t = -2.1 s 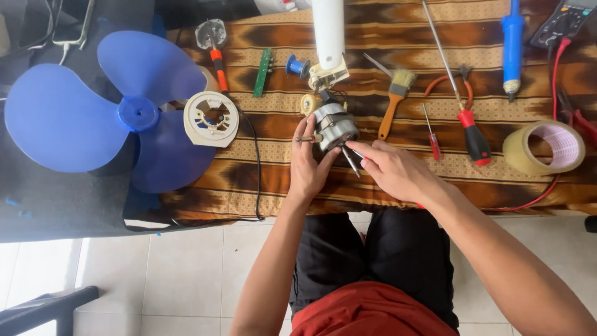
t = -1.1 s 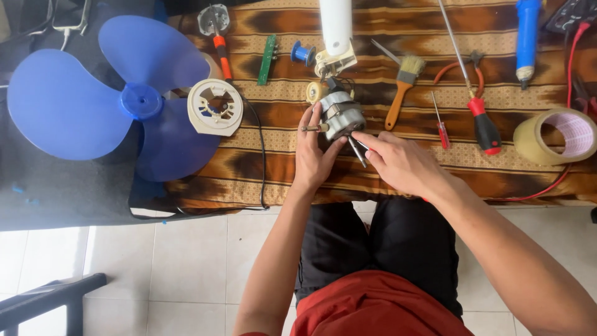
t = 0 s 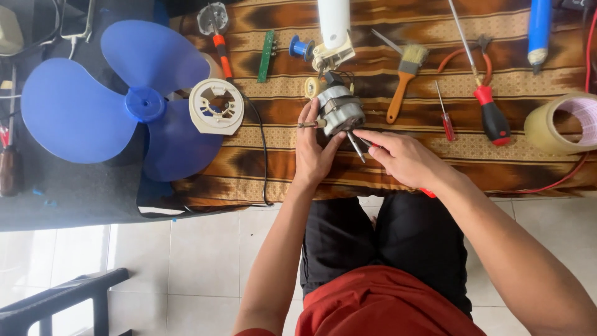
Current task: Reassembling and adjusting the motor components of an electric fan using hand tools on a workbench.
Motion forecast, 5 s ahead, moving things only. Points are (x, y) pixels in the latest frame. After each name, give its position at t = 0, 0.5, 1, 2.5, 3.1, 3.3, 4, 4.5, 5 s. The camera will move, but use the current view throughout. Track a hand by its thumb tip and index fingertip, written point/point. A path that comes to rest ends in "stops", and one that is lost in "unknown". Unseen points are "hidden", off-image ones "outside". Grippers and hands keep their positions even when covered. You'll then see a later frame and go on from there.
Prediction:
silver metal fan motor: (340, 109) (340, 108) (339, 109) (343, 109) (341, 110) (340, 110) (339, 110) (348, 98) (355, 93)
red-handled needle-nose pliers: (394, 162) (391, 162) (392, 163) (454, 130) (426, 134) (396, 172) (427, 153) (443, 143) (440, 144)
left hand: (344, 133)/(314, 99) (345, 134)/(315, 99) (345, 134)/(315, 99) (342, 131)/(315, 98) (339, 130)/(312, 97) (342, 130)/(312, 95) (342, 131)/(311, 96) (349, 94)/(321, 79) (354, 83)/(324, 75)
right hand: (374, 147)/(357, 131) (368, 146)/(353, 130) (372, 145)/(356, 132) (466, 105)/(476, 83) (411, 110)/(407, 87) (377, 149)/(363, 130) (408, 125)/(400, 107) (450, 114)/(444, 98) (444, 116)/(441, 97)

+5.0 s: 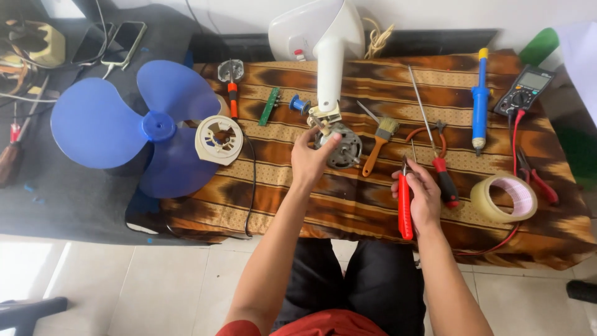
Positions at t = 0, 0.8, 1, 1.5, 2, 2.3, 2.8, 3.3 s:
silver metal fan motor: (340, 146) (330, 154) stops
red-handled needle-nose pliers: (405, 198) (391, 199) (379, 212) (374, 189) (378, 177) (379, 172) (387, 179) (373, 204)
left hand: (340, 137)/(317, 128) (323, 155)/(307, 142) (324, 154)/(306, 140) (325, 155)/(309, 137) stops
right hand: (408, 175)/(407, 160) (383, 180)/(390, 168) (361, 186)/(359, 170) (352, 175)/(345, 161) (357, 173)/(344, 163) (359, 170)/(344, 159) (365, 174)/(352, 164) (358, 181)/(353, 165)

